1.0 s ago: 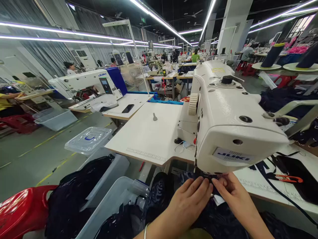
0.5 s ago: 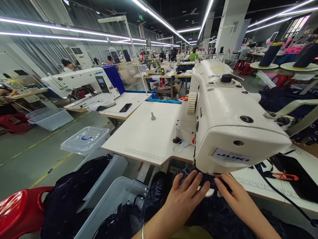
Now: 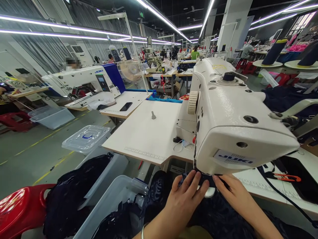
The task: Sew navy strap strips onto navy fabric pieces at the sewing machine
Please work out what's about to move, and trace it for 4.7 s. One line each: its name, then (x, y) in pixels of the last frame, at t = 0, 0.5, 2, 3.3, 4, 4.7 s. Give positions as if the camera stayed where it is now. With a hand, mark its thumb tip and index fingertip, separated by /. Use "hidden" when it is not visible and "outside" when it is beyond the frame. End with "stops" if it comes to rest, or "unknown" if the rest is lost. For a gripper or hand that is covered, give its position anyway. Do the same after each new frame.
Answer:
navy patterned fabric piece: (209, 209) (209, 209) (186, 188) (180, 211) (163, 194) (163, 194)
navy strap with metal slider: hidden hidden hidden (241, 197) (206, 194) (215, 198)
right hand: (213, 177)/(212, 184) (212, 176)/(211, 184) (210, 185)/(212, 179) unknown

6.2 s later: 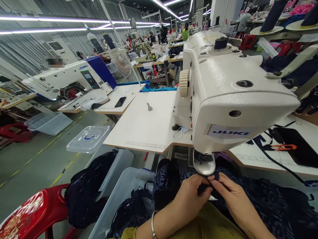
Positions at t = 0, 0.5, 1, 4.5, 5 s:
navy patterned fabric piece: (166, 177) (166, 177) (166, 177) (180, 168) (164, 182)
navy strap with metal slider: (214, 178) (227, 186) (226, 184) (206, 157) hidden
left hand: (210, 190)/(212, 189) (211, 190)/(211, 186) (212, 190)/(212, 187) (210, 182)/(206, 163) (188, 168)/(186, 164)
right hand: (212, 182)/(207, 181) (217, 188)/(215, 191) (216, 188)/(216, 192) (205, 145)/(201, 142) unknown

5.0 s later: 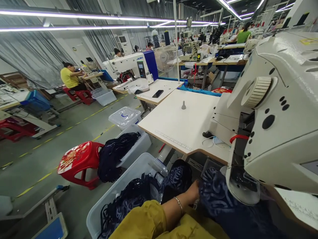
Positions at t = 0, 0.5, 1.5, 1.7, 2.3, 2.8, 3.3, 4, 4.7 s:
navy patterned fabric piece: (181, 181) (174, 175) (192, 186) stops
navy patterned fabric piece: (229, 202) (248, 229) (231, 208) (230, 205) (256, 228) (252, 222) (254, 221) (253, 220) (249, 219)
left hand: (209, 180)/(208, 175) (170, 178)/(167, 174) (200, 159)/(202, 162) (226, 189)/(216, 194) (250, 199)/(244, 183) (240, 199)/(245, 187) (240, 198)/(247, 185) (240, 199)/(247, 186) (243, 198)/(243, 183)

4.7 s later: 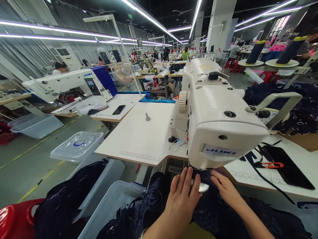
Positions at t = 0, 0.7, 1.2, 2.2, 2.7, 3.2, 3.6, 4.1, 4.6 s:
navy patterned fabric piece: (209, 207) (210, 202) (207, 209) (208, 202) (216, 199) (219, 204) (216, 206) stops
navy strap with metal slider: hidden hidden hidden hidden hidden (265, 171) (229, 166) (228, 164) (226, 169)
left hand: (201, 190)/(199, 176) (172, 178)/(176, 179) (196, 197)/(205, 185) (193, 193)/(199, 179) (191, 188)/(200, 177) (195, 188)/(203, 182) (205, 214)/(204, 187) (201, 194)/(207, 188) (201, 192)/(206, 189)
right hand: (209, 175)/(211, 184) (233, 184)/(229, 189) (203, 174)/(205, 176) (207, 167)/(207, 171) (246, 168)/(245, 169) (265, 180)/(264, 181) (221, 168)/(220, 171) (210, 168)/(212, 175) (215, 169)/(213, 171)

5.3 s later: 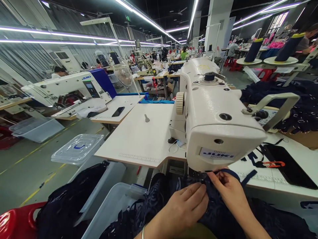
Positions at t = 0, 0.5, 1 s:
left hand: (202, 205)/(208, 197) (204, 202)/(209, 194) (206, 198)/(211, 190)

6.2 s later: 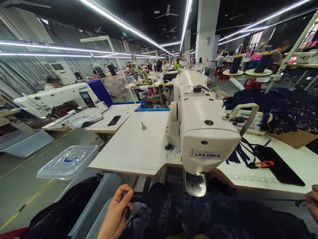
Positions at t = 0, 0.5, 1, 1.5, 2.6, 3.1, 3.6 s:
navy patterned fabric piece: (199, 218) (208, 226) (208, 229) (210, 230) (209, 228) (210, 229) (212, 230)
navy strap with metal slider: hidden (204, 200) (200, 203) (204, 202) (215, 195) (225, 210) (215, 191)
left hand: (132, 188)/(128, 188) (195, 201)/(200, 203) (196, 206)/(198, 207) (199, 210)/(204, 218) (209, 211)/(199, 208) (205, 212)/(207, 213) (207, 212)/(203, 208)

